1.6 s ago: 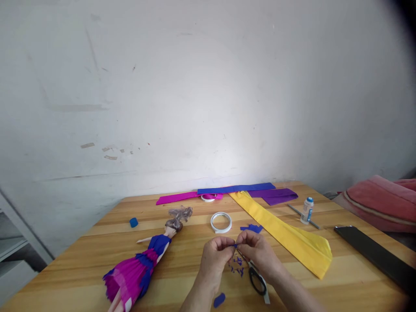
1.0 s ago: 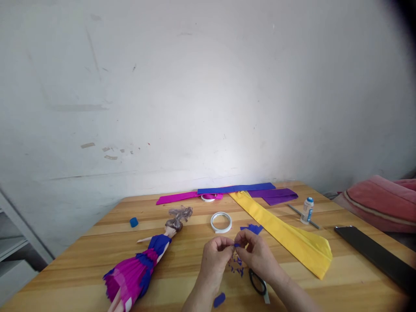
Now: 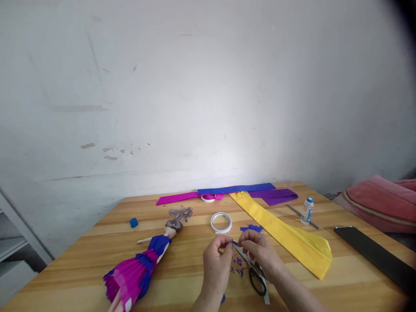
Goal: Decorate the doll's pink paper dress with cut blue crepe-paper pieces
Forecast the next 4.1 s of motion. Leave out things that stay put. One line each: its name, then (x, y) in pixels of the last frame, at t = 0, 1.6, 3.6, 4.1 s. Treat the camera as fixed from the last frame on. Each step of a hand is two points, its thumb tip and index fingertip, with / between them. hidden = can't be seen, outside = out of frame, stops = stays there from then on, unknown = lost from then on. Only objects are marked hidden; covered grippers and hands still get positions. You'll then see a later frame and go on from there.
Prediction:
small blue crepe-paper petal: (235, 244) (236, 248) hidden (123, 277)
left hand: (230, 244)/(233, 242) (234, 251)/(240, 242) (97, 296)/(110, 285) (98, 296)/(109, 284)

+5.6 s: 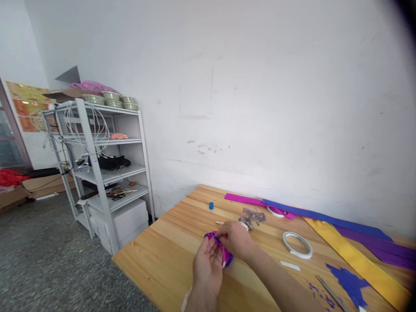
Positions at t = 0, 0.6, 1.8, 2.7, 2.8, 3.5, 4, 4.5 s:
small blue crepe-paper petal: hidden hidden hidden outside outside outside outside (320, 271)
left hand: (210, 239)/(215, 235) (208, 239)/(212, 236) (209, 240)/(212, 237) (295, 282)/(293, 277) (308, 302)/(308, 298) (313, 273)/(313, 273) (298, 253)/(298, 254) (313, 258)/(321, 271)
right hand: (224, 237)/(215, 239) (226, 239)/(219, 243) (225, 240)/(215, 237) (328, 275)/(322, 279) (331, 280)/(325, 285) (329, 280)/(320, 285) outside (331, 277)/(328, 283)

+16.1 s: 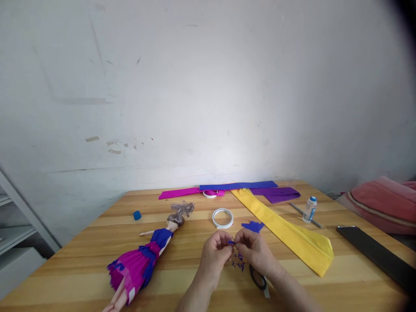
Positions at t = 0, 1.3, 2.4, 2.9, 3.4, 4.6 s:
right hand: (237, 246)/(237, 246) (239, 236)/(239, 237) (239, 243)/(236, 245) (239, 242)/(237, 248) (238, 241)/(239, 245) (240, 241)/(237, 243)

